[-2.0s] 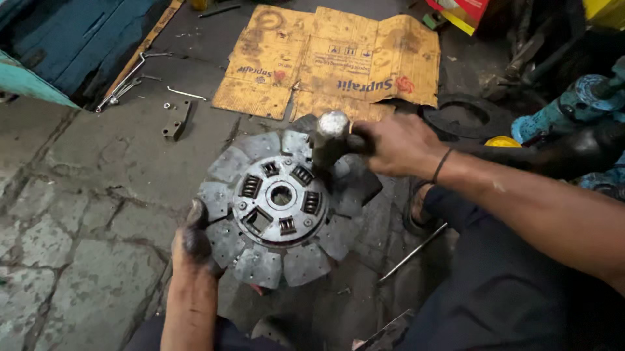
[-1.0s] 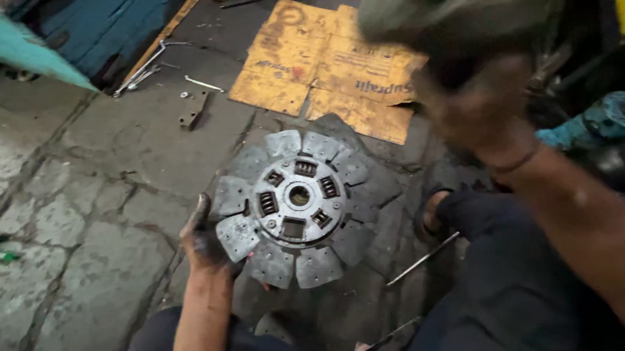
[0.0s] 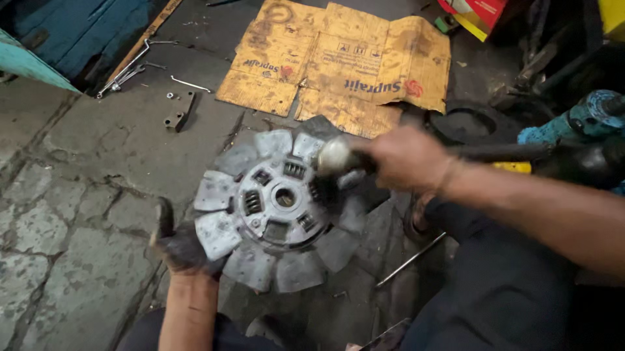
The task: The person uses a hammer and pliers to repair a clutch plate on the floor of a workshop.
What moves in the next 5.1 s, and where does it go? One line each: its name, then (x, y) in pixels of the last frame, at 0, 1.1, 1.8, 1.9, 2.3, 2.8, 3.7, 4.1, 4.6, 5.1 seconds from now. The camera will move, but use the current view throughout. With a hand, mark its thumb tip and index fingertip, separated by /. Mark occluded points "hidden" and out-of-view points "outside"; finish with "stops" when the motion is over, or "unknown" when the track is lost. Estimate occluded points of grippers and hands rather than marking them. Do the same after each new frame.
round metal clutch plate: (283, 202) (282, 207) (288, 202) (285, 203) (282, 204) (283, 202) (285, 199) (275, 183) (281, 200) (278, 200)
long-handled hammer: (359, 159) (364, 171) (361, 150) (359, 154) (370, 160) (375, 150) (365, 153) (366, 127) (350, 153) (352, 159)
left hand: (161, 200)/(221, 179) (181, 205)/(220, 185) (176, 205)/(217, 183) (185, 204)/(223, 182) (184, 201)/(208, 180) (188, 197)/(219, 182) (203, 192)/(227, 187) (181, 196)/(212, 176) (191, 202)/(223, 190) (171, 201)/(219, 179)
right hand: (391, 164)/(347, 141) (366, 187)/(362, 169) (363, 169)/(352, 147) (358, 170)/(354, 151) (383, 176)/(362, 149) (382, 169)/(370, 140) (372, 169)/(358, 139) (352, 150)/(358, 128) (350, 174)/(347, 143) (357, 179)/(361, 165)

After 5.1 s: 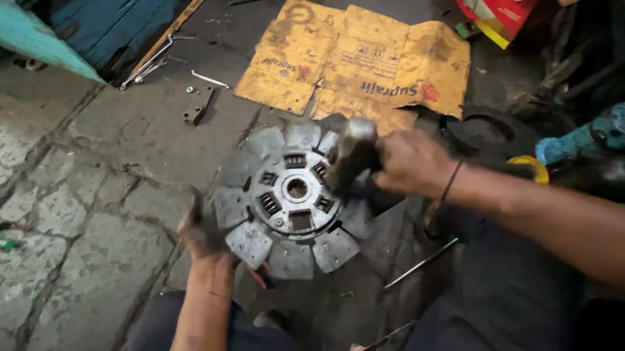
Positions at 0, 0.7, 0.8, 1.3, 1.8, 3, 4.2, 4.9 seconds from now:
round metal clutch plate: (296, 193) (297, 196) (298, 195) (297, 191) (298, 195) (312, 184) (309, 186) (299, 187)
long-handled hammer: (371, 156) (440, 143) (448, 144) (434, 122) (402, 175) (392, 147) (392, 160) (394, 112)
left hand: (193, 187)/(239, 169) (216, 191)/(238, 177) (216, 189)/(237, 177) (223, 188)/(240, 181) (221, 185)/(241, 178) (242, 189)/(255, 187) (244, 180)/(242, 200) (243, 185)/(233, 188)
right hand: (375, 176)/(380, 162) (422, 152)/(423, 132) (432, 157)/(434, 130) (432, 142)/(426, 114) (404, 187)/(411, 190) (392, 171)/(390, 128) (402, 180)/(407, 152) (374, 145)/(374, 112)

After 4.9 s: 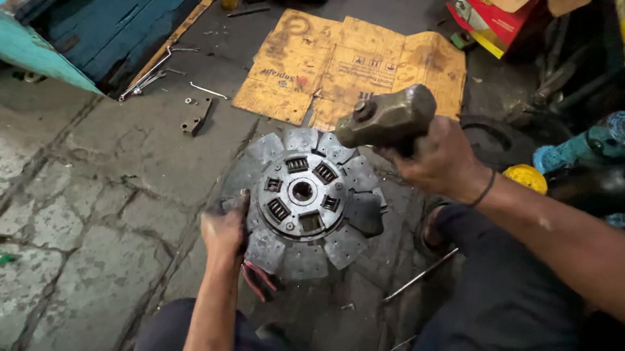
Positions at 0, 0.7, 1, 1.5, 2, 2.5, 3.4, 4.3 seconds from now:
round metal clutch plate: (302, 196) (303, 190) (303, 191) (306, 192) (308, 184) (302, 196) (318, 186) (320, 180)
long-handled hammer: (402, 125) (394, 129) (396, 109) (378, 125) (396, 137) (430, 279) (370, 280) (370, 280)
red-handled pliers: (257, 277) (257, 277) (257, 277) (257, 277) (257, 277) (257, 277) (250, 256) (322, 281)
left hand: (245, 193)/(235, 196) (247, 188)/(240, 194) (248, 188)/(238, 197) (250, 190)/(240, 198) (251, 184)/(241, 181) (250, 194)/(242, 191) (263, 192)/(255, 195) (267, 182)/(255, 188)
right hand: (380, 156)/(380, 123) (393, 144)/(416, 148) (393, 139)/(408, 122) (379, 150)/(384, 109) (392, 151)/(395, 122) (408, 308)/(389, 294) (276, 289)/(282, 273) (352, 296)/(337, 287)

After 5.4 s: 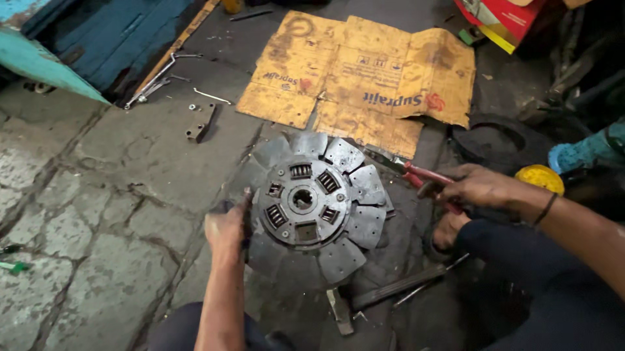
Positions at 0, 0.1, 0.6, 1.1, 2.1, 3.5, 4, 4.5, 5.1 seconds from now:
round metal clutch plate: (303, 204) (302, 202) (308, 202) (305, 201) (305, 197) (332, 192) (315, 190) (312, 190) (310, 190)
red-handled pliers: (412, 173) (413, 170) (418, 168) (406, 167) (417, 167) (448, 199) (450, 205) (445, 180) (432, 177)
left hand: (249, 193)/(243, 217) (250, 188)/(241, 212) (255, 179)/(246, 198) (255, 179)/(245, 197) (251, 167)/(249, 173) (281, 184)/(265, 198) (263, 183)/(255, 195) (263, 191)/(259, 191) (266, 170)/(257, 179)
right hand: (442, 200)/(432, 195) (443, 195)/(429, 187) (452, 190)/(434, 179) (434, 175)/(437, 158) (444, 178)/(451, 169) (482, 210)/(491, 204) (450, 219)/(435, 213) (442, 191)/(451, 194) (438, 193)/(424, 168)

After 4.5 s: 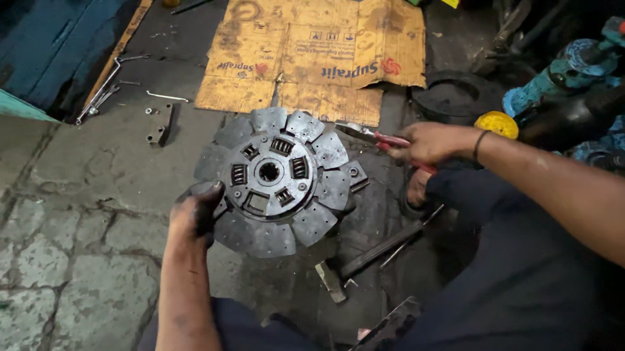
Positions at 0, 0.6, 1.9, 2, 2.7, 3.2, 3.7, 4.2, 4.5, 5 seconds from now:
round metal clutch plate: (270, 176) (268, 176) (258, 169) (261, 169) (266, 161) (263, 167) (263, 177) (268, 176) (270, 180) (274, 168)
red-handled pliers: (382, 140) (369, 141) (368, 186) (371, 182) (379, 183) (382, 191) (381, 177) (370, 126) (354, 117) (345, 109)
left hand: (219, 185)/(216, 186) (219, 163)/(211, 173) (220, 143)/(193, 164) (236, 141)/(189, 159) (232, 132)/(173, 136) (223, 135)/(155, 133) (216, 156)/(184, 172) (218, 193)/(212, 217) (230, 214)/(224, 221) (220, 208)/(218, 196)
right hand: (392, 156)/(402, 158) (386, 158)/(372, 137) (386, 209)/(389, 192) (386, 200)/(388, 186) (407, 213)/(421, 201) (398, 211)/(419, 205) (420, 203)/(406, 180) (406, 92)/(408, 98) (394, 93)/(396, 101) (387, 97)/(384, 93)

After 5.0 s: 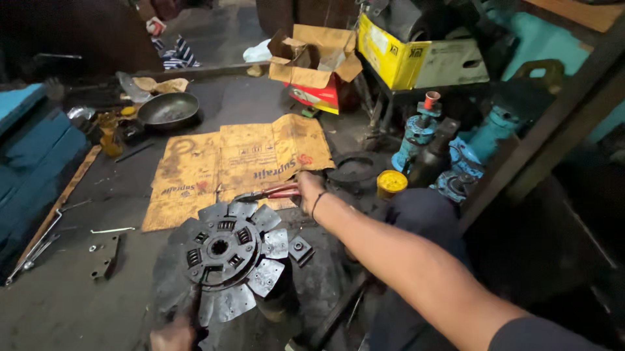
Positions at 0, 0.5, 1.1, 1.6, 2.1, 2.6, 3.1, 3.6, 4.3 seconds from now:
round metal clutch plate: (221, 253) (228, 263) (234, 278) (234, 286) (226, 281) (231, 284) (228, 283) (233, 278) (238, 276)
red-handled pliers: (270, 193) (271, 192) (266, 190) (251, 196) (246, 203) (239, 204) stops
left hand: (176, 302)/(173, 293) (200, 309)/(193, 304) (212, 329)/(205, 319) outside (261, 245)/(196, 238) (265, 252)/(202, 243) (264, 249)/(201, 244) (257, 227)/(194, 228) (260, 226)/(198, 227)
right hand: (297, 177)/(294, 175) (291, 162)/(289, 166) (263, 155)/(272, 158) (248, 156)/(251, 158) (239, 163)/(242, 164) (230, 169)/(231, 171) (230, 168)/(232, 173) (218, 164)/(227, 165) (223, 163)/(223, 155)

